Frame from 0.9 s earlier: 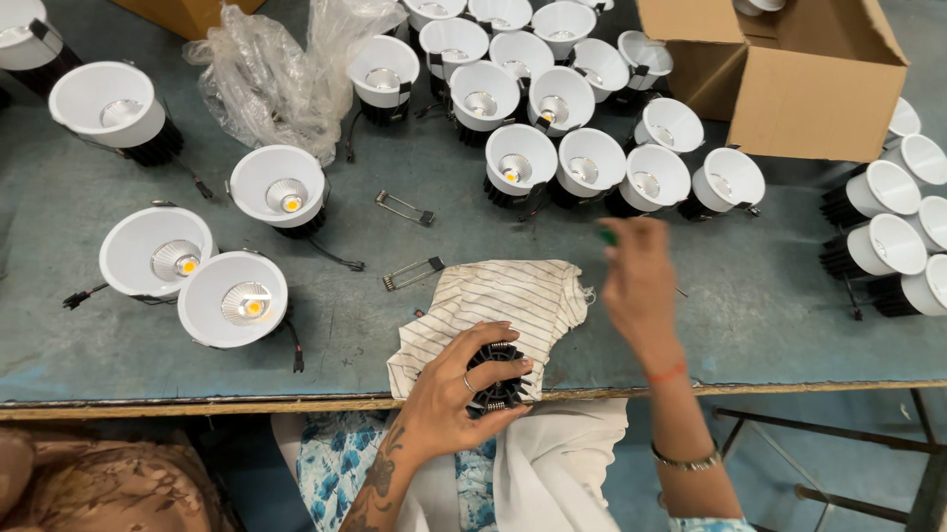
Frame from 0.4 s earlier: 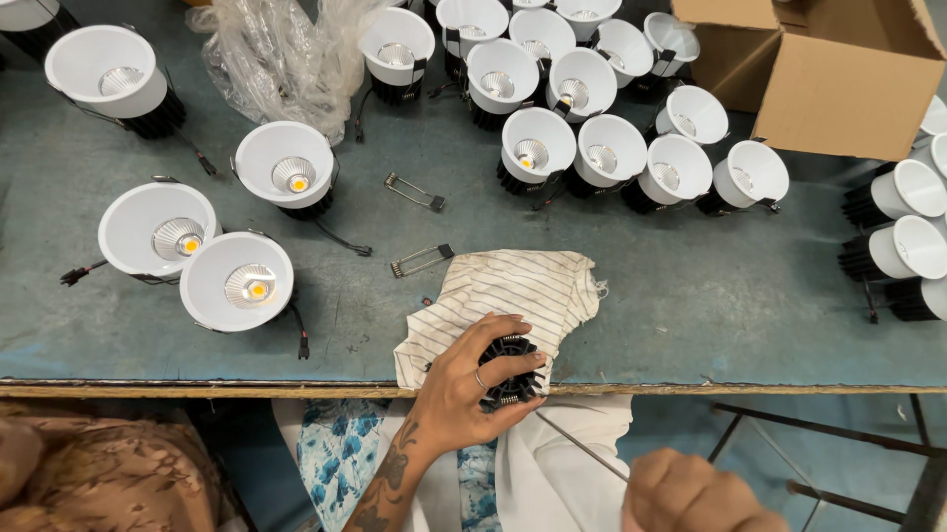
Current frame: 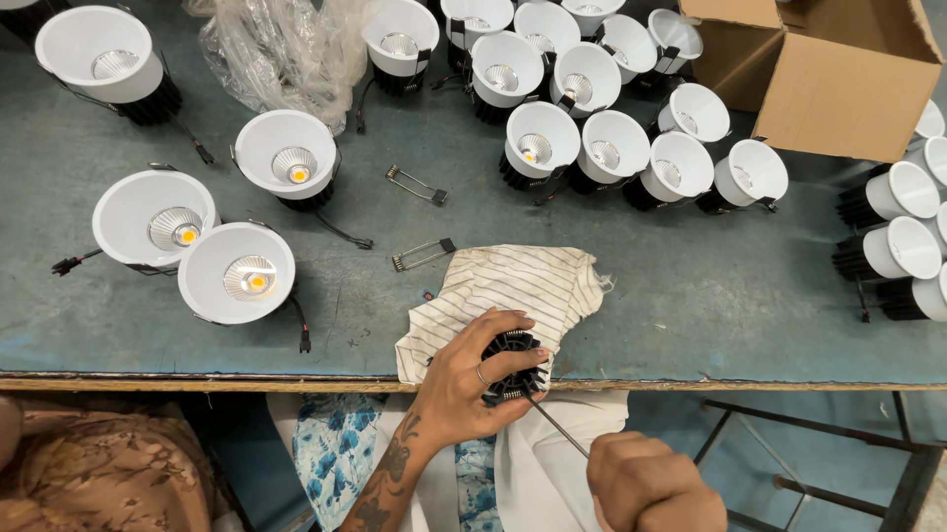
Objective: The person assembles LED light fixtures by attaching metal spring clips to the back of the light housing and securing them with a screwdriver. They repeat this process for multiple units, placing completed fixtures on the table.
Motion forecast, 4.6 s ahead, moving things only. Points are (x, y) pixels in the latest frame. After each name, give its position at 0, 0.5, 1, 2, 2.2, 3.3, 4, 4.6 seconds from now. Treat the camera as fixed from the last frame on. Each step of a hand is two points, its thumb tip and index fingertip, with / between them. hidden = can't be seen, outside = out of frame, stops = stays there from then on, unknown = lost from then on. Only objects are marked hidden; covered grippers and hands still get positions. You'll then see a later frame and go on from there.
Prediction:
white LED downlight with black heat sink: (511, 366) (508, 368) (512, 370) (518, 365) (519, 362) (529, 354) (487, 318) (536, 315)
green-handled screwdriver: (589, 454) (579, 450) (585, 352) (610, 399) (596, 358) (707, 336) (564, 318) (555, 309)
left hand: (539, 397)/(540, 355) (534, 396)/(537, 356) (533, 400)/(540, 362) (542, 394)/(546, 345) (541, 390)/(546, 342) (554, 397)/(521, 298) (481, 314)/(475, 303) (561, 333)/(567, 294)
right hand: (610, 528)/(660, 518) outside/(671, 521) (637, 272)/(631, 351) (697, 387)/(658, 435) (666, 294)/(648, 365) (688, 319)/(681, 332) (537, 326)/(546, 295) (552, 301)/(550, 280)

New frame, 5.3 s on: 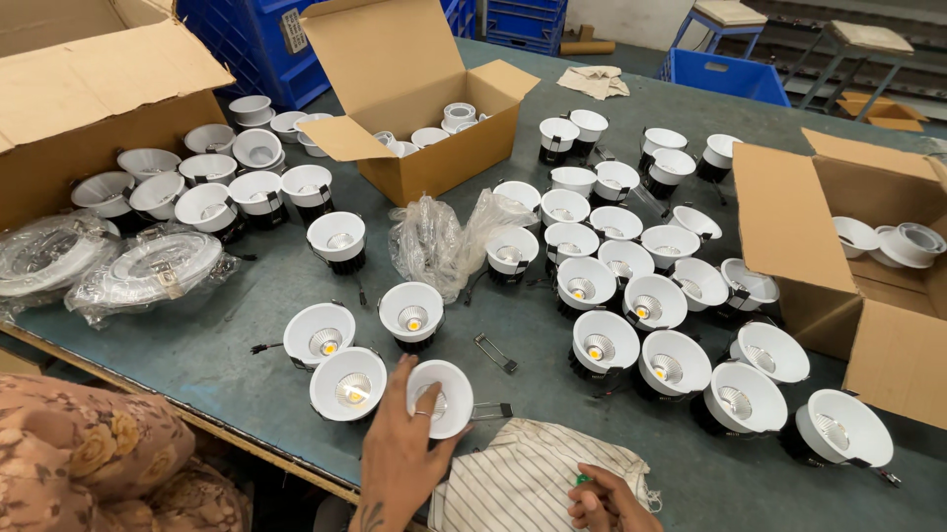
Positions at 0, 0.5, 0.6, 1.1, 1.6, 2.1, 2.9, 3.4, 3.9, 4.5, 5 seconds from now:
white LED downlight with black heat sink: (436, 402) (414, 396) (416, 393) (408, 365) (417, 364) stops
green-handled screwdriver: (589, 485) (590, 488) (591, 488) (592, 492) (601, 499) (606, 526) stops
clear plastic bag of spring clips: (436, 244) (436, 244) (436, 244) (436, 244) (436, 244) (436, 244) (445, 236) (443, 236) (427, 222) (433, 230) (433, 230)
bunch of metal spring clips: hidden hidden hidden hidden hidden hidden hidden hidden hidden (489, 342) (486, 373)
left hand: (462, 425)/(439, 377) (426, 434)/(414, 379) (426, 431)/(416, 381) (425, 398)/(409, 361) (444, 425)/(436, 400) (437, 429)/(429, 415) (436, 422)/(431, 418) (439, 420)/(434, 421) (428, 419)/(425, 416) (420, 417)/(416, 411) (416, 418)/(413, 412)
right hand: (588, 485)/(588, 471) (568, 484)/(575, 479) (567, 483)/(574, 479) (567, 493)/(568, 481) (586, 491)/(587, 487) (480, 332)/(473, 324) (441, 271)/(429, 239) (440, 238)/(439, 222) (445, 193)/(433, 182) (503, 353)/(471, 335) (481, 343)/(471, 327)

